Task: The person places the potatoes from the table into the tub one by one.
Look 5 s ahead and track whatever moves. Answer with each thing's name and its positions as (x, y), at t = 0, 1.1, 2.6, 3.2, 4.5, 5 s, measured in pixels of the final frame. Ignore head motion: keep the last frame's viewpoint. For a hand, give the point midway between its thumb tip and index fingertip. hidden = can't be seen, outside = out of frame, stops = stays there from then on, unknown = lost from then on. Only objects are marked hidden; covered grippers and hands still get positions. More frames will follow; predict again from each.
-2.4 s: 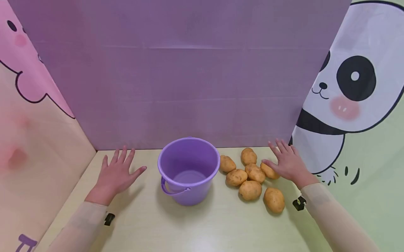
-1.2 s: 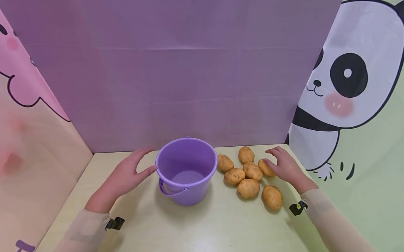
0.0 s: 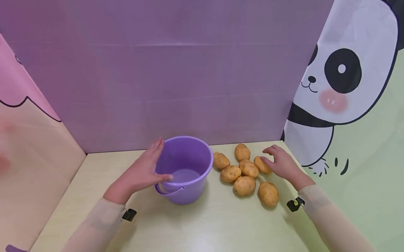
yellow-brown potato: (263, 165) (263, 164) (265, 158) (261, 152) (235, 141) (221, 139)
right hand: (255, 155) (252, 160) (254, 156) (249, 151) (224, 141) (209, 139)

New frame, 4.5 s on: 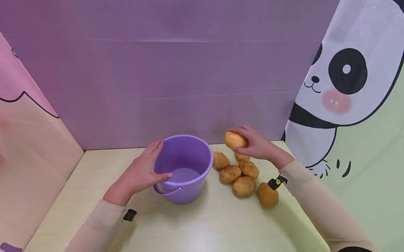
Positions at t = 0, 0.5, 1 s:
yellow-brown potato: (236, 141) (221, 138) (205, 140)
right hand: (224, 141) (209, 139) (194, 141)

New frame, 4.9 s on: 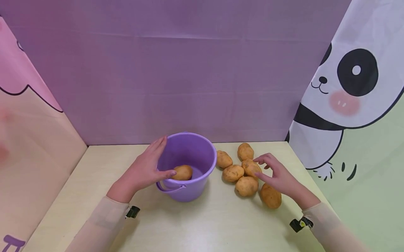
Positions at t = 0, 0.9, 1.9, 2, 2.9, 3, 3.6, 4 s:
yellow-brown potato: (270, 196) (270, 196) (269, 193) (269, 192) (271, 173) (270, 171) (248, 154) (241, 148)
right hand: (247, 166) (257, 180) (254, 191) (254, 190) (256, 171) (254, 168) (234, 153) (225, 148)

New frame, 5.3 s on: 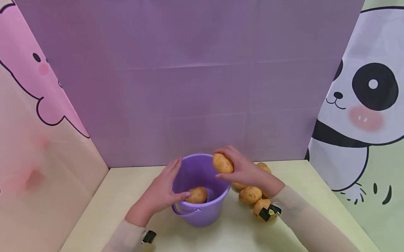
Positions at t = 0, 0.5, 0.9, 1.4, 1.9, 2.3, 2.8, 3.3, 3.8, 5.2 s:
yellow-brown potato: (223, 164) (216, 162) (212, 163) (208, 164) (214, 195) stops
right hand: (209, 163) (205, 164) (201, 164) (197, 165) (196, 166) (199, 165) (210, 162) (236, 174) (250, 190) (252, 207)

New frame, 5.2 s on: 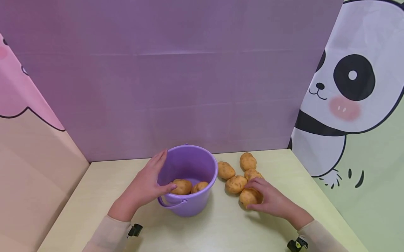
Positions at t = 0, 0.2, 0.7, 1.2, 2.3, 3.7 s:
yellow-brown potato: (251, 199) (250, 199) (249, 203) (250, 201) (242, 185) (211, 155)
right hand: (238, 196) (237, 197) (236, 201) (236, 201) (230, 184) (199, 156)

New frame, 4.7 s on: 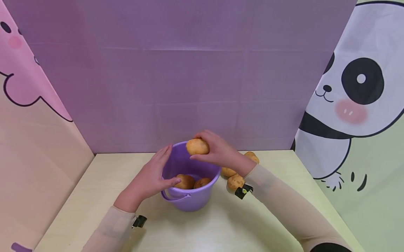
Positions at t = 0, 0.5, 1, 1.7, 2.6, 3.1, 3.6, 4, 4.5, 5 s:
yellow-brown potato: (198, 147) (194, 149) (192, 150) (196, 170) stops
right hand: (187, 150) (184, 152) (182, 152) (184, 152) (211, 149) (223, 160) (225, 173) (226, 178) (225, 182) (226, 183)

